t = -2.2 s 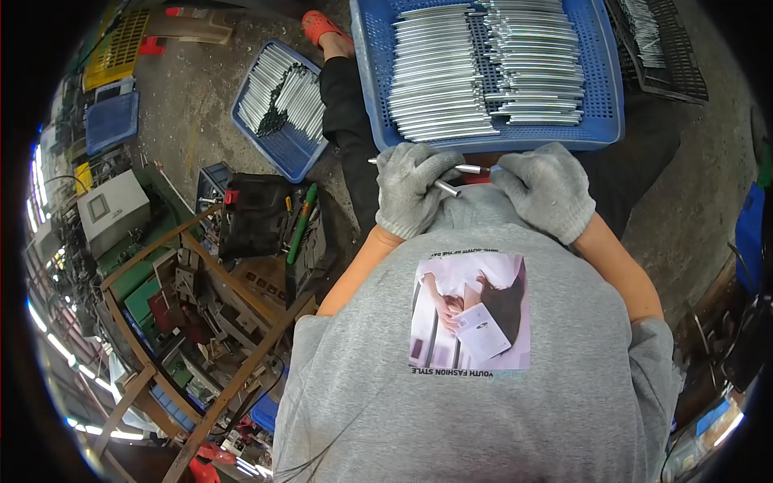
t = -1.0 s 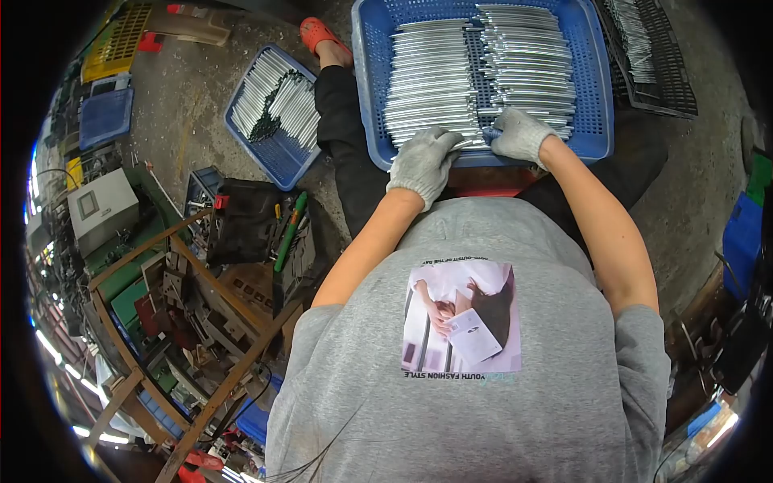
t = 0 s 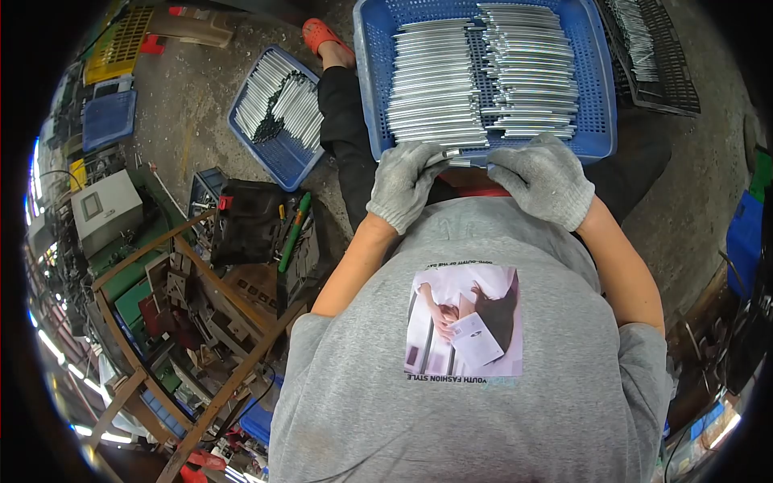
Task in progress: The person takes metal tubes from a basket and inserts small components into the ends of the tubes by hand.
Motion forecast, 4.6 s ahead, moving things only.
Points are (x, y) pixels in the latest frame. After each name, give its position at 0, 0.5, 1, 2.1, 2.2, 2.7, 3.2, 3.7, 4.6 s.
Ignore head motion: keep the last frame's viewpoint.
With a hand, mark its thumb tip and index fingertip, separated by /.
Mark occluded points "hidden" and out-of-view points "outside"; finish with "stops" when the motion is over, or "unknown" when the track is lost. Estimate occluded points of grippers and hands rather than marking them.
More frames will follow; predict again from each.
bunch of silver metal tubes: (444, 158) (436, 172) (435, 173) (443, 94) (444, 97) (436, 139) (428, 144) (432, 167) (434, 175)
left hand: (438, 169)/(443, 150) (432, 177)/(445, 162) (433, 178)/(445, 163) (433, 106)/(432, 94) (431, 108)/(432, 96) (431, 134)/(438, 123) (419, 151)/(436, 134) (429, 172)/(444, 154) (435, 178)/(447, 161)

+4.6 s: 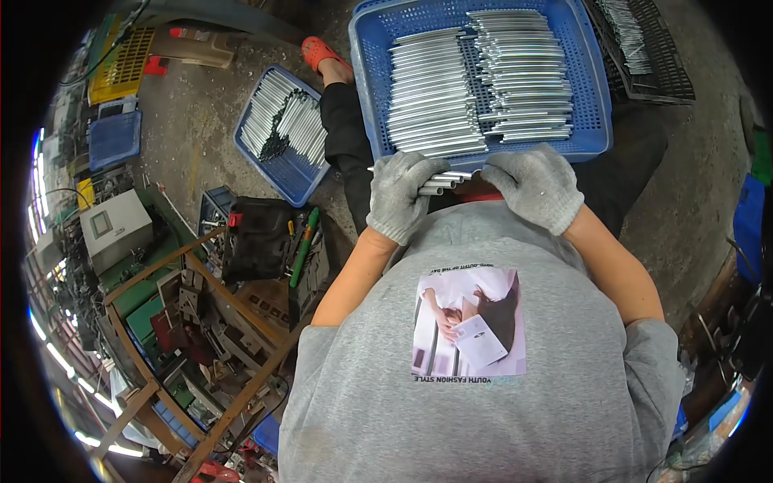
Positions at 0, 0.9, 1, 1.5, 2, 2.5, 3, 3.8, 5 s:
bunch of silver metal tubes: (435, 181) (450, 142) (450, 143) (445, 155) (436, 171) (433, 174) (436, 180) (432, 160) (428, 162)
left hand: (435, 184)/(446, 168) (443, 152)/(443, 143) (439, 155)/(438, 146) (439, 165)/(447, 149) (439, 175)/(452, 161) (439, 178)/(450, 164) (440, 181)/(451, 162) (430, 162)/(438, 142) (419, 172)/(446, 151)
right hand: (492, 172)/(495, 174) (504, 165)/(507, 162) (503, 164)/(506, 161) (506, 168)/(508, 165) (500, 170)/(503, 168) (501, 178)/(504, 178) (501, 168)/(504, 175) (494, 162)/(495, 162) (497, 172)/(499, 173)

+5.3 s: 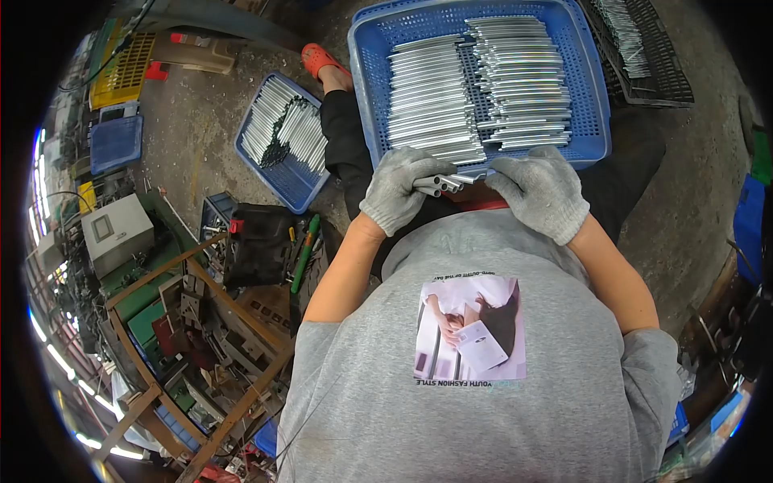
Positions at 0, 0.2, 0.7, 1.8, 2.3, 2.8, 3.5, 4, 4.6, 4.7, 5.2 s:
bunch of silver metal tubes: (434, 184) (436, 187) (435, 191) (444, 132) (426, 162) (433, 183) (432, 190) (430, 168) (444, 149) (443, 152) (431, 168)
left hand: (430, 187)/(450, 168) (441, 189)/(448, 166) (439, 194)/(447, 170) (428, 141)/(428, 126) (419, 169)/(435, 151) (429, 188)/(448, 171) (431, 189)/(443, 173) (428, 175)/(434, 156) (432, 160)/(431, 152) (434, 166)/(433, 160) (433, 179)/(434, 172)

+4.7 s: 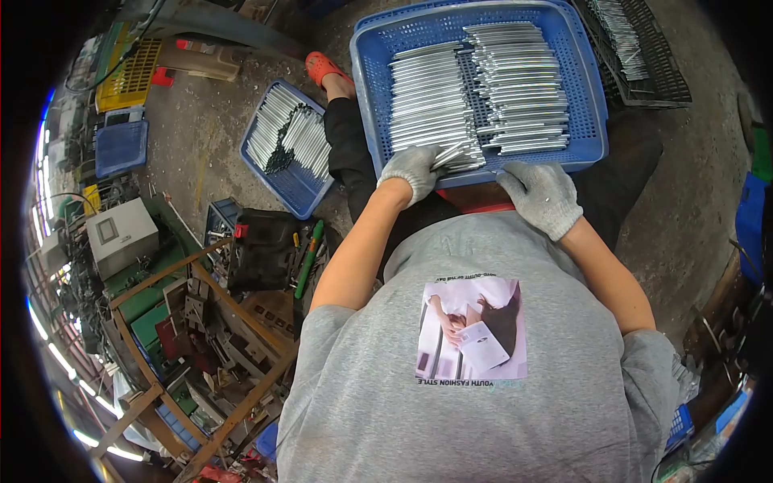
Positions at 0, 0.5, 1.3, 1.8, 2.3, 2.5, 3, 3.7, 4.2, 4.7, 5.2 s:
bunch of silver metal tubes: (443, 157) (431, 172) (431, 191) (431, 195) (434, 165) (451, 159) (444, 163) (437, 185) (439, 194) stops
left hand: (435, 170)/(433, 164) (433, 182)/(434, 176) (430, 195)/(444, 179) (428, 196)/(444, 180) (429, 179)/(436, 163) (439, 174)/(440, 161) (442, 182)/(446, 172) (437, 190)/(450, 180) (433, 195)/(448, 178) stops
right hand: (506, 179)/(508, 179) (498, 183)/(503, 185) (496, 189)/(502, 194) (494, 186)/(497, 192) (502, 172)/(504, 176) (508, 175)/(510, 178) (505, 180)/(509, 180) (499, 188)/(504, 188) (499, 183)/(504, 188) (497, 185)/(497, 188) (493, 196)/(497, 198)

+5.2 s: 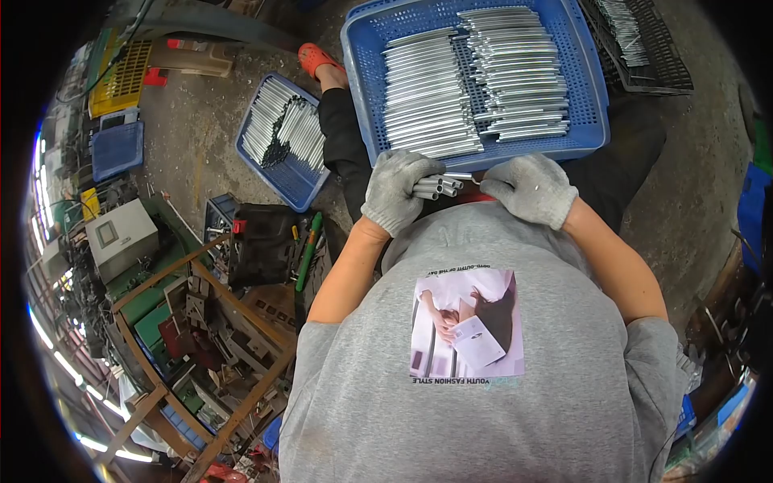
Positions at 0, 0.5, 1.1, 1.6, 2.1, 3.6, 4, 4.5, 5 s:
bunch of silver metal tubes: (432, 186) (448, 141) (443, 148) (436, 163) (434, 184) (434, 190) (462, 143) (510, 16) hidden
left hand: (427, 187)/(442, 170) (437, 157)/(433, 153) (437, 162)/(443, 156) (426, 173)/(443, 156) (427, 189)/(448, 170) (437, 185)/(443, 169) (449, 147)/(466, 122) (517, 43)/(514, 31) (505, 127)/(501, 110)
right hand: (491, 185)/(495, 187) (510, 157)/(514, 164) (510, 166)/(513, 168) (501, 171)/(505, 172) (492, 175)/(498, 176) (487, 182)/(489, 187) (535, 144)/(533, 145) (572, 139)/(564, 133) (555, 149)/(553, 137)

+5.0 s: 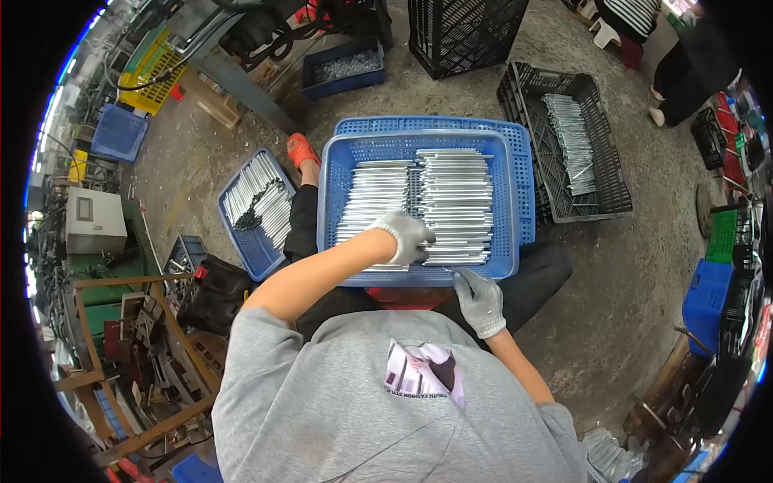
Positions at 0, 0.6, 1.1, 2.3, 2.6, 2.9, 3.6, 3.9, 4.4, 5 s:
left hand: (421, 257)/(423, 243) (429, 456)/(478, 459) outside (383, 252)/(375, 222) (382, 255)/(376, 228) (376, 246)/(369, 227) (388, 239)/(390, 237) (390, 249)/(388, 236) (324, 190)/(303, 191) (304, 162)/(301, 159)
right hand: (457, 278)/(459, 268) (427, 288)/(430, 284) (422, 293)/(424, 287) (412, 297)/(415, 292) (411, 301)/(414, 293) (425, 293)/(425, 284) (423, 297)/(423, 286) (429, 292)/(430, 284) (420, 298)/(421, 295) (422, 295)/(424, 287)

